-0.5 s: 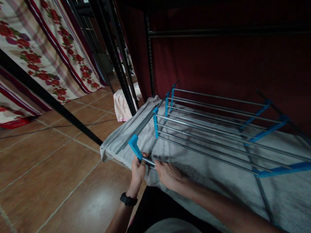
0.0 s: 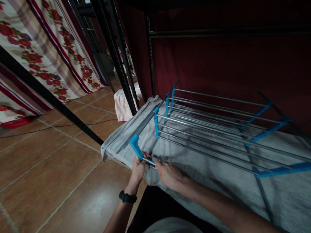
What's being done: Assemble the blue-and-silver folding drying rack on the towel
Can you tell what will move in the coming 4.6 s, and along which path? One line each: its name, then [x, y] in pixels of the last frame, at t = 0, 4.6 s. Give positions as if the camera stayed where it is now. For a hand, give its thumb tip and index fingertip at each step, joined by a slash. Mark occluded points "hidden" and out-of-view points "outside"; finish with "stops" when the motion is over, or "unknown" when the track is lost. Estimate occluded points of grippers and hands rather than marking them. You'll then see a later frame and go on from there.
left hand: [147, 159]/[146, 158] [145, 139]/[155, 146]

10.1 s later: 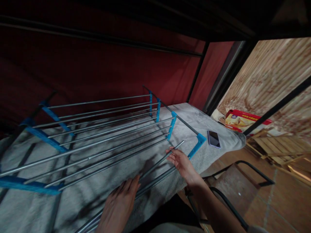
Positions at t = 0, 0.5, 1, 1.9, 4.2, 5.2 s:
silver metal rod: [141, 178] [131, 189] [144, 177] [157, 169] [134, 189] [119, 203]
left hand: [133, 186]/[138, 178] [140, 187]/[144, 179] [140, 186]/[144, 177] [159, 174]/[161, 164] [137, 189]/[143, 172] [85, 224]/[96, 198]
right hand: [171, 151]/[170, 149] [180, 153]/[179, 150] [181, 151]/[180, 152] [211, 147]/[208, 143] unknown

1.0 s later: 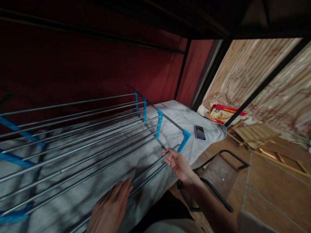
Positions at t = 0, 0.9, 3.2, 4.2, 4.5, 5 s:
blue-and-silver drying rack: [85, 152] [85, 152] [85, 152] [85, 152] [85, 152] [73, 173]
silver metal rod: [131, 183] [144, 171] [118, 198] [100, 217] outside [91, 220]
left hand: [126, 193]/[131, 182] [145, 177]/[148, 166] [122, 198]/[128, 178] outside/[71, 218] outside unknown
right hand: [169, 150]/[167, 150] [195, 143]/[192, 139] unknown

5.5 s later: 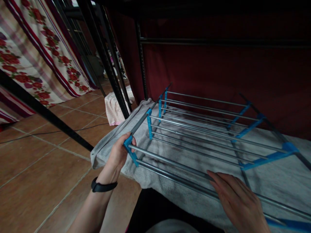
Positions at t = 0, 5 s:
silver metal rod: [190, 170] [226, 183]
right hand: [214, 186]/[208, 174] [236, 191]/[230, 177]

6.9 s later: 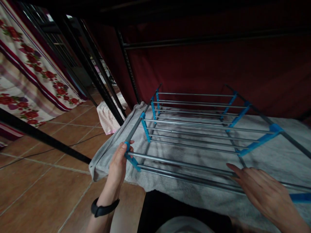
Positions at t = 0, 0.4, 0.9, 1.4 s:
left hand: [126, 145]/[131, 142] [139, 156]/[128, 139] [136, 155]/[129, 142] [135, 155]/[129, 142]

